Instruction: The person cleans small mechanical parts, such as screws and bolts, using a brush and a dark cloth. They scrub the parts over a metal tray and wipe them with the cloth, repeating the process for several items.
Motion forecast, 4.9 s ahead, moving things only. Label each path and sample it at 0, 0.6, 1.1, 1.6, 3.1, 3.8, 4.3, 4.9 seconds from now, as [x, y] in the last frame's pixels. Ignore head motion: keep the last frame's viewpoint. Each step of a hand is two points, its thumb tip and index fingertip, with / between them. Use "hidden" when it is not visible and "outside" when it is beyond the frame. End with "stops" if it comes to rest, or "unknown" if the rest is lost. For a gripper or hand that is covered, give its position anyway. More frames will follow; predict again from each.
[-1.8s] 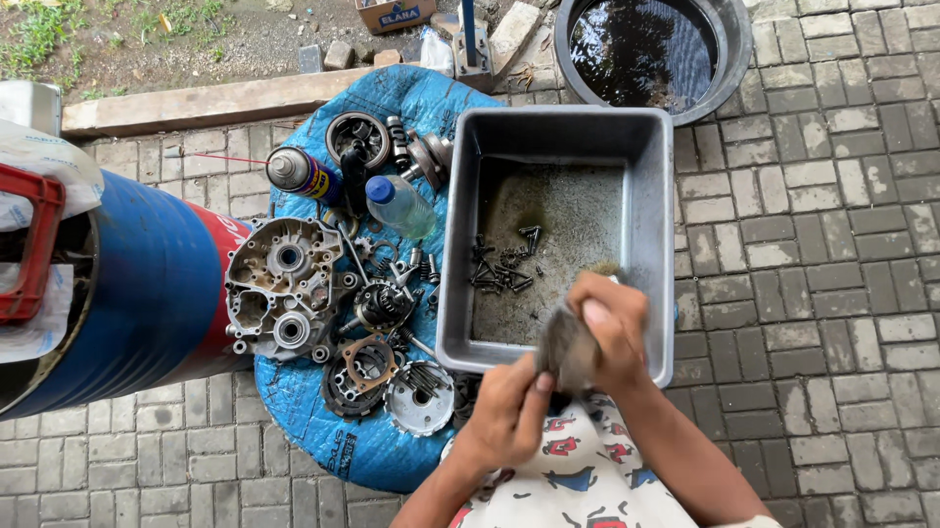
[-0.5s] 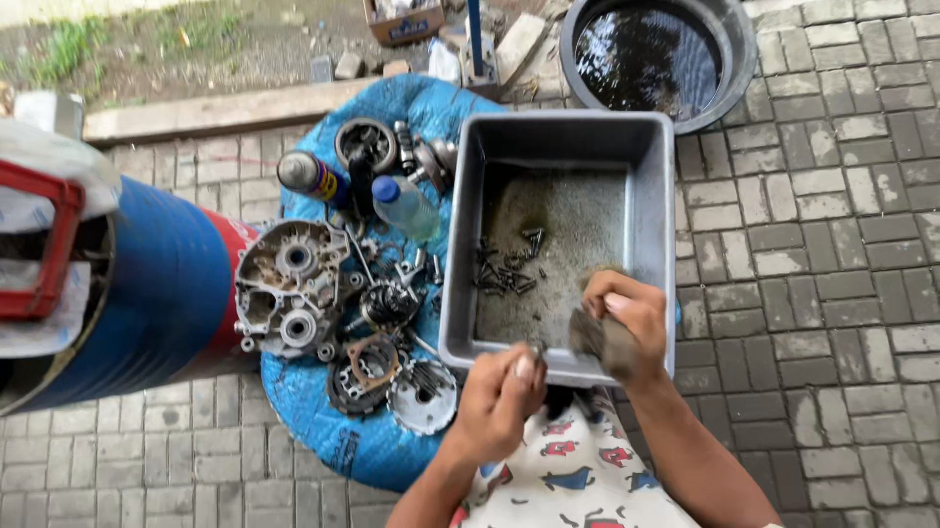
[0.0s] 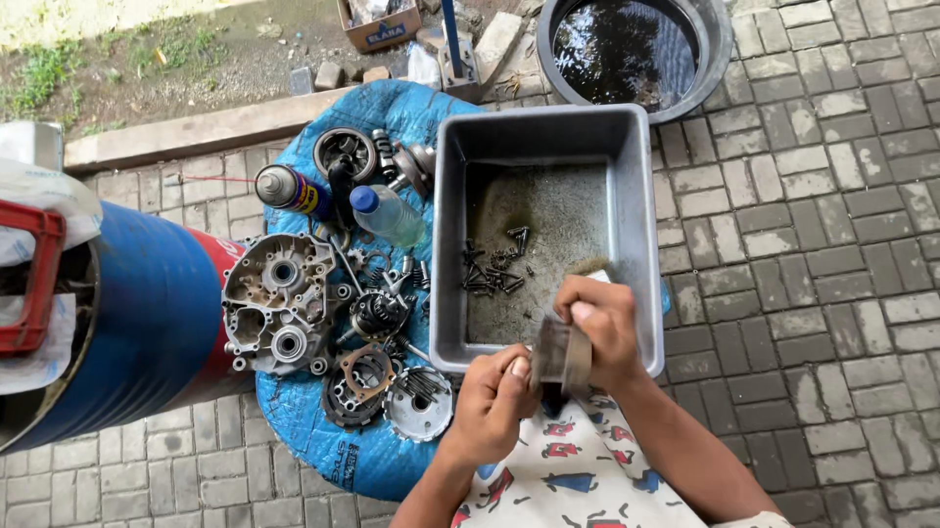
wooden-handled wire brush: [568, 352] [574, 360] [564, 316] [564, 350] [552, 372] [545, 331] [567, 388] [566, 375]
long steel bolt: [530, 349] [526, 344] [523, 340] hidden hidden [519, 406] [532, 397] [535, 395]
left hand: [525, 361]/[522, 398] [520, 353]/[522, 380] [522, 364]/[524, 352] [527, 367]/[529, 372] [521, 392]/[520, 367] [510, 409]/[524, 407] [527, 402]/[541, 404] [533, 399]/[540, 400]
right hand: [577, 307]/[572, 326] [576, 311]/[571, 329] [577, 284]/[577, 304] [573, 303]/[570, 326] [556, 332]/[568, 339] [546, 302]/[561, 313] [560, 352]/[561, 367] [561, 339]/[563, 356]

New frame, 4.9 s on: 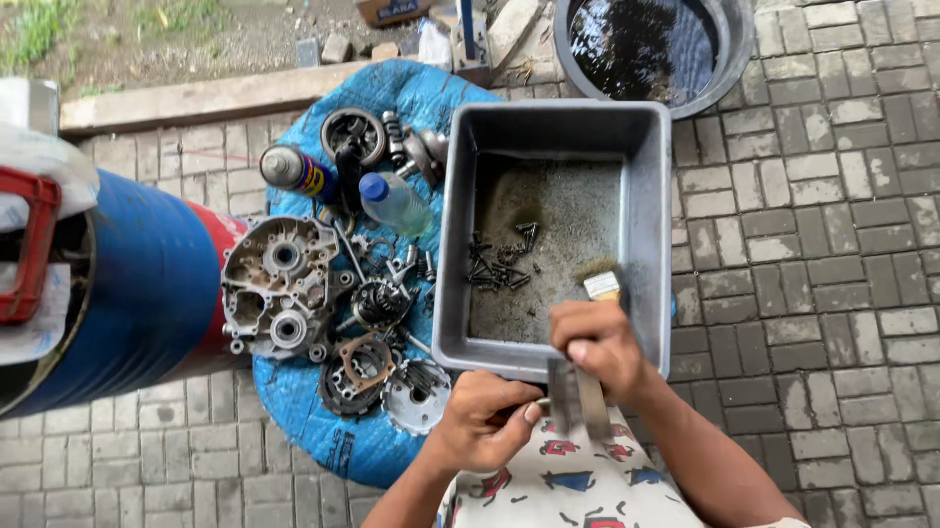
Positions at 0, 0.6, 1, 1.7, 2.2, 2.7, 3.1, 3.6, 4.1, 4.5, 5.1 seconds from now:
wooden-handled wire brush: [583, 393] [573, 303] [560, 333] [540, 325] stops
dark cloth: [548, 396] [548, 396] [548, 396] [477, 410] [489, 447] [453, 406] [491, 382] [490, 385] [519, 416] [516, 436] [522, 439]
long steel bolt: [540, 402] [456, 356] [428, 359] [438, 407] [454, 405] [470, 383] [484, 364] [502, 340] hidden hidden hidden
left hand: [539, 407]/[545, 407] [448, 360]/[463, 357] [428, 373]/[436, 352] [430, 423]/[436, 410] [438, 406]/[449, 400] [477, 375]/[483, 379] [499, 348]/[501, 351] [491, 345]/[495, 337] [506, 376]/[516, 370] [478, 430]/[506, 425] [515, 390]/[517, 380]
right hand: [572, 348]/[572, 363] [590, 280]/[614, 307] [569, 343]/[576, 329] [510, 409]/[487, 392] [582, 385]/[567, 373] [496, 393]/[489, 366] [517, 368]/[517, 340] [523, 340]/[516, 333] [539, 374]/[527, 367] [547, 364]/[533, 343] [546, 381]/[536, 374]

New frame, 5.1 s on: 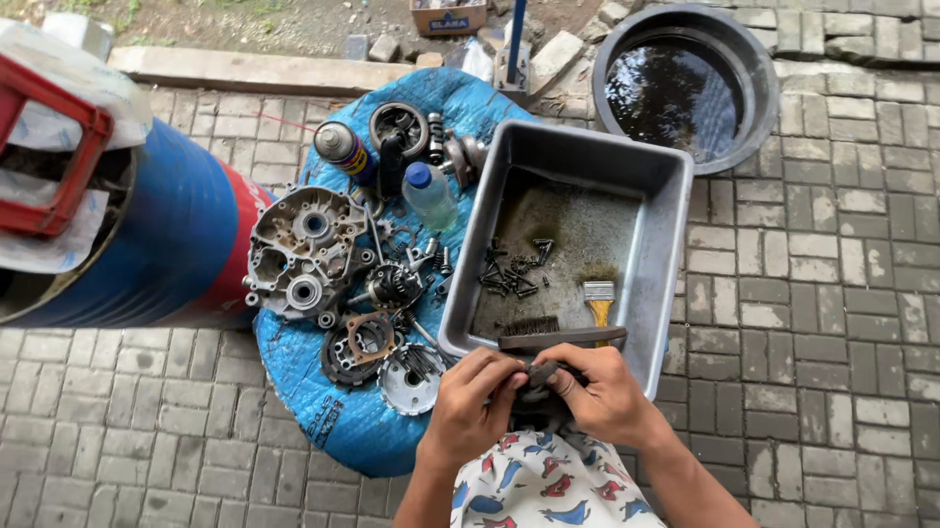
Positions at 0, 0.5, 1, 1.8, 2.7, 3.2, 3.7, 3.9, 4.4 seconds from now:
dark cloth: [539, 393] [568, 374] [565, 361] [561, 368] [569, 365] [560, 350] [586, 357] [583, 367] [575, 371]
long steel bolt: hidden hidden hidden hidden hidden [572, 363] [548, 383] [544, 379] [567, 386]
left hand: [519, 376]/[520, 369] [548, 352]/[550, 351] [549, 343]/[552, 336] [547, 341]/[549, 338] [572, 365]/[569, 355] [575, 372]/[573, 357] [537, 384]/[549, 379] [534, 379]/[545, 374] [561, 385]/[565, 386]
right hand: [546, 374]/[536, 369] [573, 351]/[565, 346] [570, 344]/[555, 342] [567, 332]/[553, 339] [581, 340]/[588, 368] [578, 320]/[597, 355] [635, 337]/[595, 336] [619, 374]/[596, 376] [605, 366]/[584, 373]

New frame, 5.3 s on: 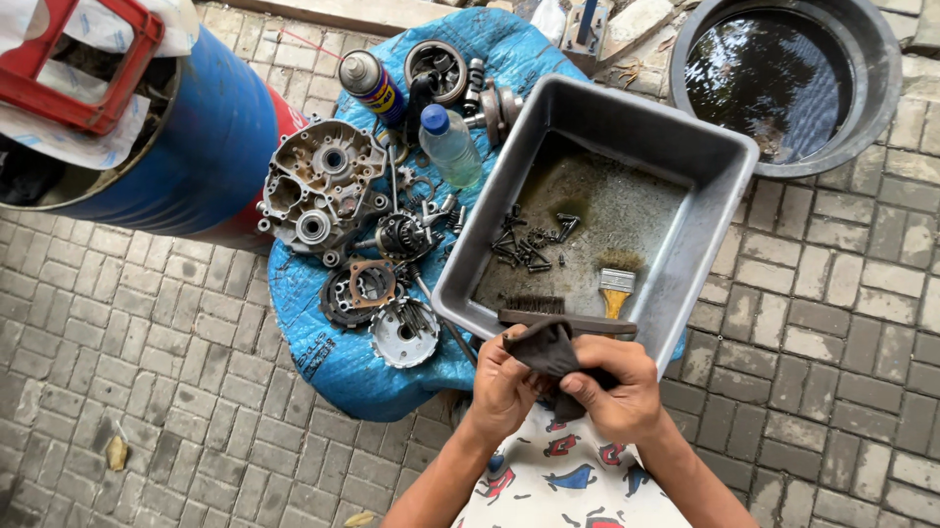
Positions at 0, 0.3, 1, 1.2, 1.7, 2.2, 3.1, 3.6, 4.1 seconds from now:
wooden-handled wire brush: [558, 317] [558, 317] [558, 317] [558, 317] [558, 317] [558, 317] [548, 305] [570, 154] [549, 189]
dark cloth: [552, 359] [486, 333] [509, 325] [544, 322] [535, 361] [568, 375] [525, 432] stops
left hand: [529, 357]/[533, 351] [534, 374]/[539, 378] [383, 326]/[395, 325] [435, 308]/[429, 313] [533, 257]/[529, 255] [540, 248]/[528, 239] [538, 230]/[536, 232] [496, 245]/[503, 241] [488, 241]/[498, 239]
right hand: [567, 382]/[560, 375] [559, 318]/[562, 330] [592, 302]/[584, 305] [633, 302]/[623, 295] [586, 344]/[570, 331] [512, 374]/[500, 369] [578, 321]/[584, 308] [571, 176]/[592, 158] [559, 212]/[573, 196]

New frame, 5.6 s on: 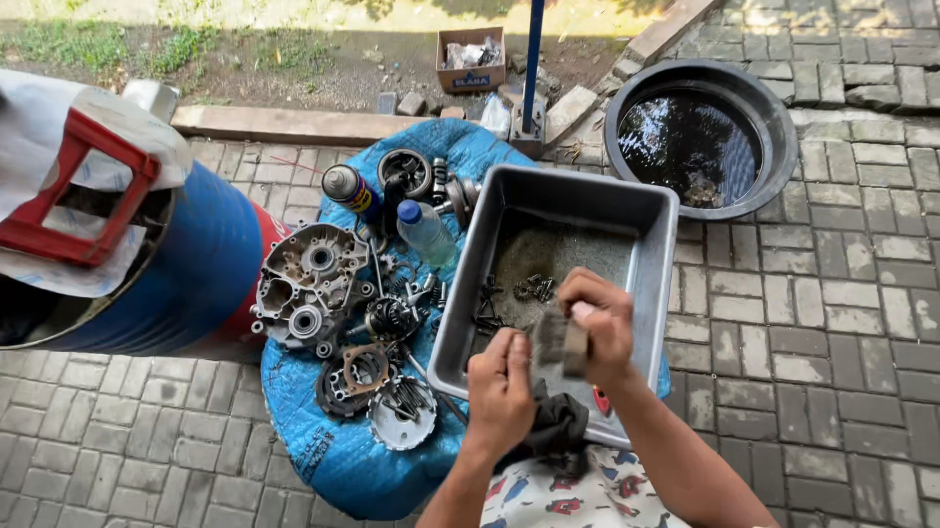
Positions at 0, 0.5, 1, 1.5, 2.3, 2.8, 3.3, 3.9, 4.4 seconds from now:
wooden-handled wire brush: [566, 345] [565, 316] [561, 357] [561, 358] [560, 340] [574, 391] [599, 394] [593, 367] [597, 384]
steel bolt: [526, 331] [529, 341] [520, 347] [509, 353] hidden hidden [538, 371] [532, 376] [539, 362]
left hand: [522, 338]/[525, 366] [524, 356]/[531, 378] [522, 361]/[530, 385] [502, 362]/[506, 394] [540, 382]/[538, 416] [528, 383]/[536, 403] [531, 384]/[536, 400] [520, 389]/[533, 405] [537, 376]/[552, 380]
right hand: [580, 311]/[564, 319] [578, 293]/[567, 303] [573, 321]/[551, 329] [573, 318]/[569, 334] [579, 302]/[572, 315] [582, 357]/[564, 356] [611, 358]/[594, 361] [604, 335]/[589, 343] [613, 347]/[594, 356]

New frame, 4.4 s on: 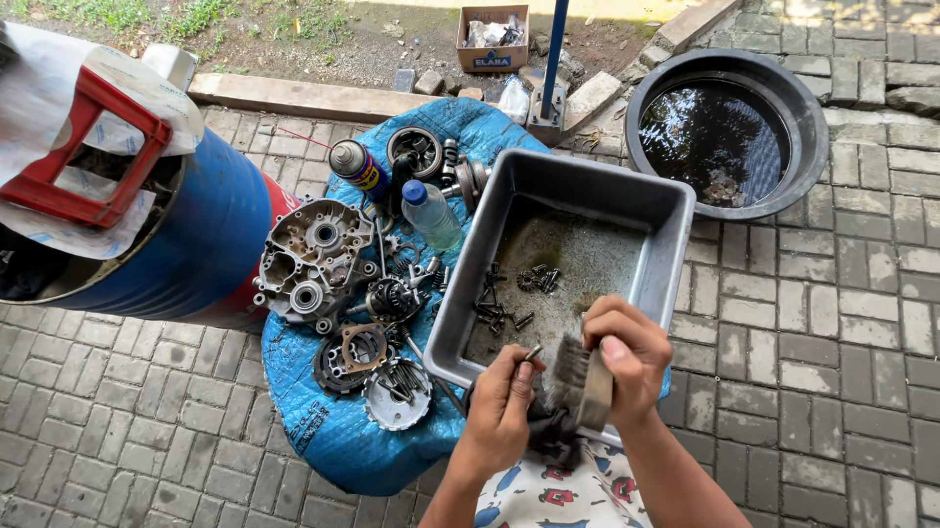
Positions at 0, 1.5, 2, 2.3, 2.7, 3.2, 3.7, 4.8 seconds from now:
wooden-handled wire brush: [586, 381] [557, 381] [557, 336] [558, 334] [580, 365] [572, 325] [568, 368] [562, 434]
steel bolt: [532, 353] [521, 359] [518, 355] [517, 350] [530, 346] [529, 349] hidden [506, 355]
left hand: [528, 367]/[543, 372] [514, 383]/[523, 376] [511, 374]/[518, 370] [513, 371]/[517, 367] [523, 372]/[526, 369] [516, 373]/[524, 362] [521, 385]/[528, 371] [519, 370]/[533, 369]
right hand: [606, 345]/[587, 352] [584, 342]/[572, 349] [584, 306]/[569, 319] [584, 304]/[571, 315] [604, 324]/[589, 334] [604, 297]/[588, 307] [596, 327]/[583, 336] [559, 386]/[551, 382]

